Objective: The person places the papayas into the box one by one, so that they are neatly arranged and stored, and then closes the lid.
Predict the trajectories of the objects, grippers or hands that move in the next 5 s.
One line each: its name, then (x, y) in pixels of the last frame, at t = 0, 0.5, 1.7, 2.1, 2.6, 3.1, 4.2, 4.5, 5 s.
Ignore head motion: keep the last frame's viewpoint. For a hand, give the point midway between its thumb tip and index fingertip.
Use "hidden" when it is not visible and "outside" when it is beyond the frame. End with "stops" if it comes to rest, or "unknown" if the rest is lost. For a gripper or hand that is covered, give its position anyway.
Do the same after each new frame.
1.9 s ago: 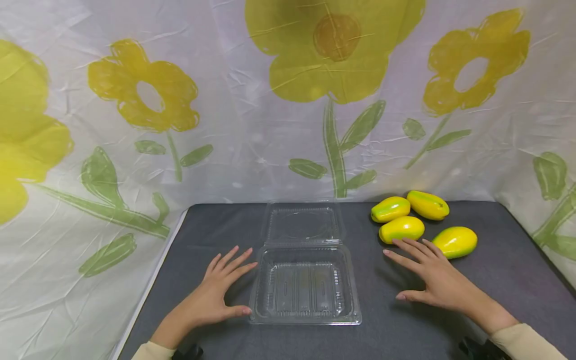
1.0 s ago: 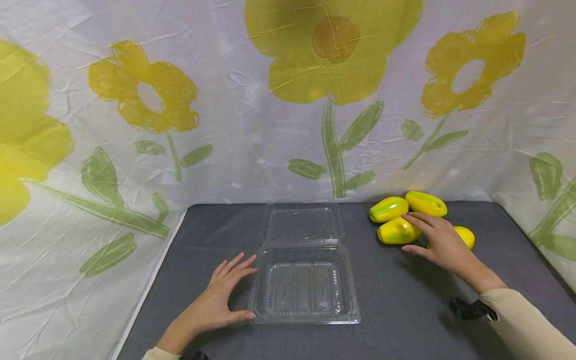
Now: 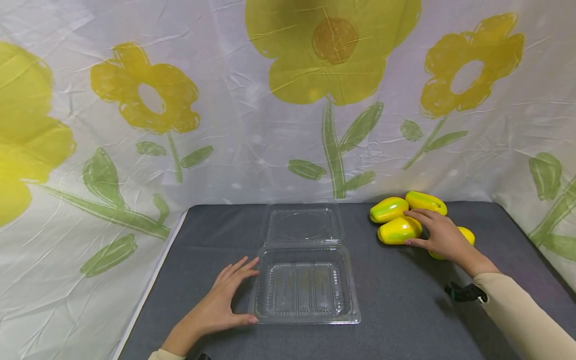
yellow-green papaya: (400, 231) (400, 232) (399, 230) (398, 230) (391, 230) (381, 231) (357, 233) (350, 235) (333, 238)
right hand: (399, 228) (398, 228) (400, 228) (399, 229) (392, 229) (383, 230) (359, 232) (351, 233) (334, 236)

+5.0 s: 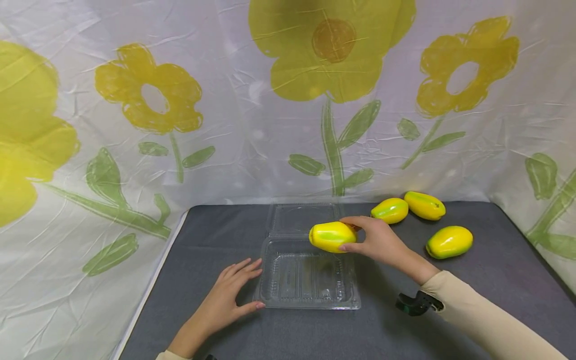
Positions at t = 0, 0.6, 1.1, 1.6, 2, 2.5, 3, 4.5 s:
yellow-green papaya: (333, 237) (310, 241) (298, 239) (287, 245) (285, 250) (284, 254) stops
right hand: (334, 234) (312, 239) (299, 237) (289, 243) (286, 249) (284, 253) stops

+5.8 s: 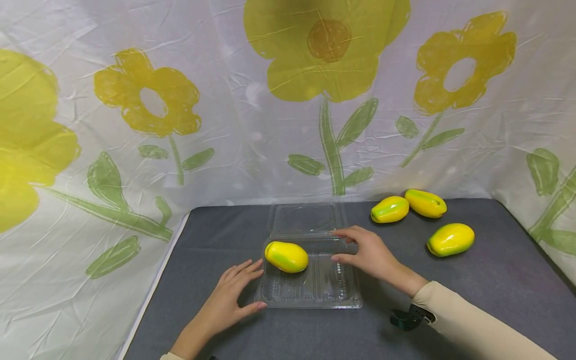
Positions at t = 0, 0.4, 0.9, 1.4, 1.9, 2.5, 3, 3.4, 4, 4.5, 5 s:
right hand: (327, 246) (349, 240) (371, 235) (387, 234) (402, 232) (420, 229) (431, 228) (438, 232) (444, 236) stops

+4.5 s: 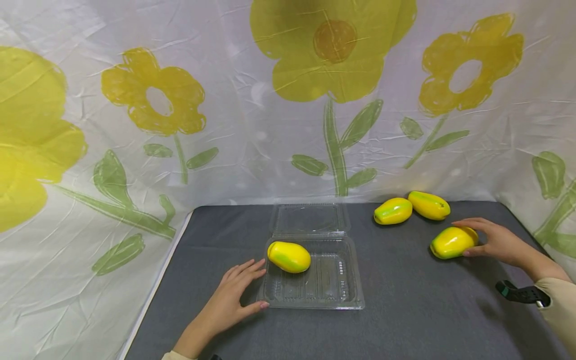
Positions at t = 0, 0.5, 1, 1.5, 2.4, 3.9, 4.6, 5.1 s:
yellow-green papaya: (454, 242) (454, 242) (453, 242) (448, 241) (420, 241) (380, 241) (364, 241) (352, 240)
right hand: (450, 240) (449, 239) (450, 239) (447, 239) (419, 238) (381, 237) (364, 236) (352, 237)

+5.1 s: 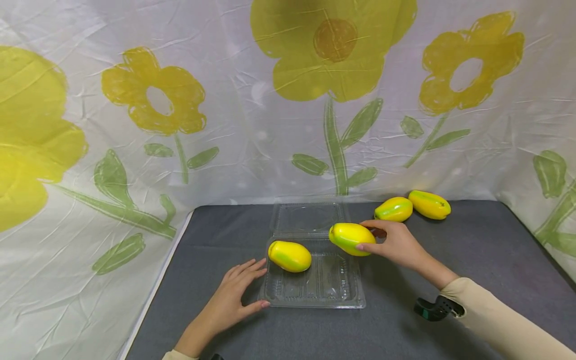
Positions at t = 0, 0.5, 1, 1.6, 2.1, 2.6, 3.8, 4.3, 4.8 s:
yellow-green papaya: (353, 239) (344, 239) (335, 242) (331, 248) (329, 252) stops
right hand: (352, 236) (344, 236) (335, 240) (328, 244) (326, 247) (325, 250) (325, 251) (325, 251) (334, 245)

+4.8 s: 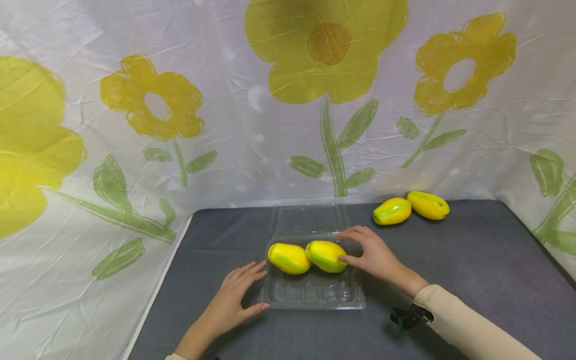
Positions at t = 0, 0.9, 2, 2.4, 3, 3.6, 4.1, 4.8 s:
right hand: (332, 246) (372, 228) (387, 205) (386, 205) (388, 206) (389, 207) (388, 209) (390, 214)

